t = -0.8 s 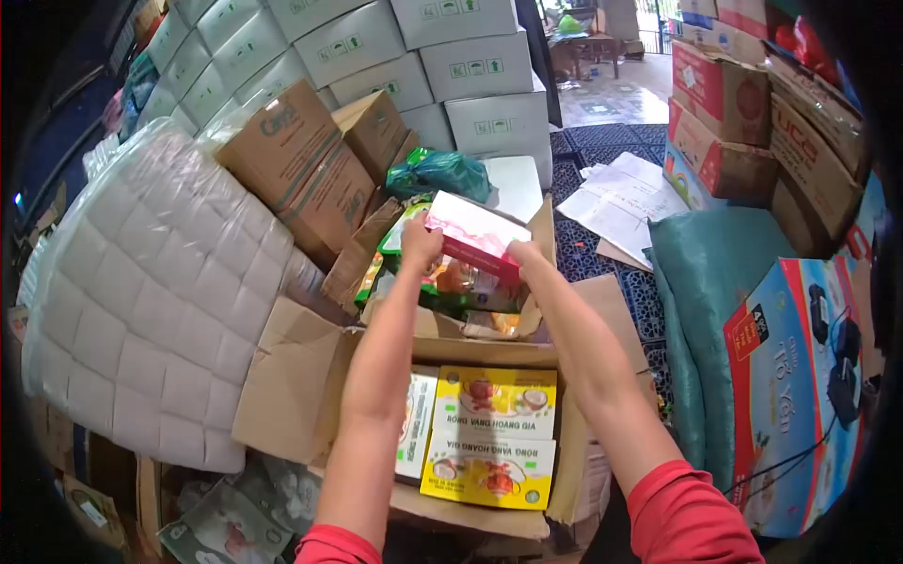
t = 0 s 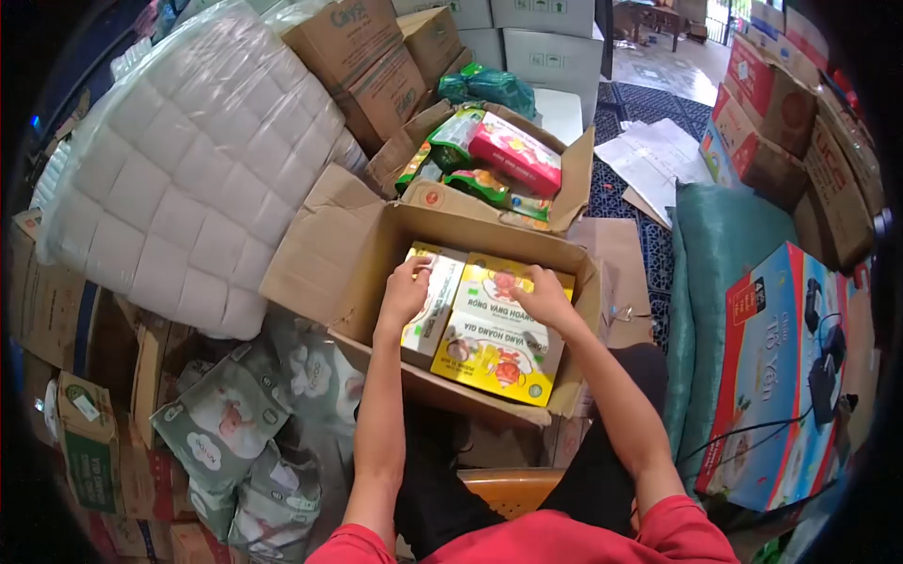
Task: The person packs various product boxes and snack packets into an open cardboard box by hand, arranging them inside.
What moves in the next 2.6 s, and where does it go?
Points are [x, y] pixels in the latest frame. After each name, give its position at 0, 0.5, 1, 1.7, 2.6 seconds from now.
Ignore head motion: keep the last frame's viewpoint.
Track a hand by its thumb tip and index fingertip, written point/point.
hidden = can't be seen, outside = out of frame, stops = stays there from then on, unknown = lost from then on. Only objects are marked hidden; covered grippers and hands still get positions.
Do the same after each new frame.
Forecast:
yellow and white cake box: [430, 299] [424, 297] [416, 301] [438, 163] [524, 146]
left hand: [425, 272]/[428, 264] [403, 283]/[387, 273] [405, 290]/[394, 297] [453, 191]/[419, 170] [523, 139]/[518, 145]
right hand: [515, 289]/[527, 274] [458, 336]/[473, 332] [436, 313]/[433, 309] [509, 187]/[515, 142] [521, 209]/[523, 197]

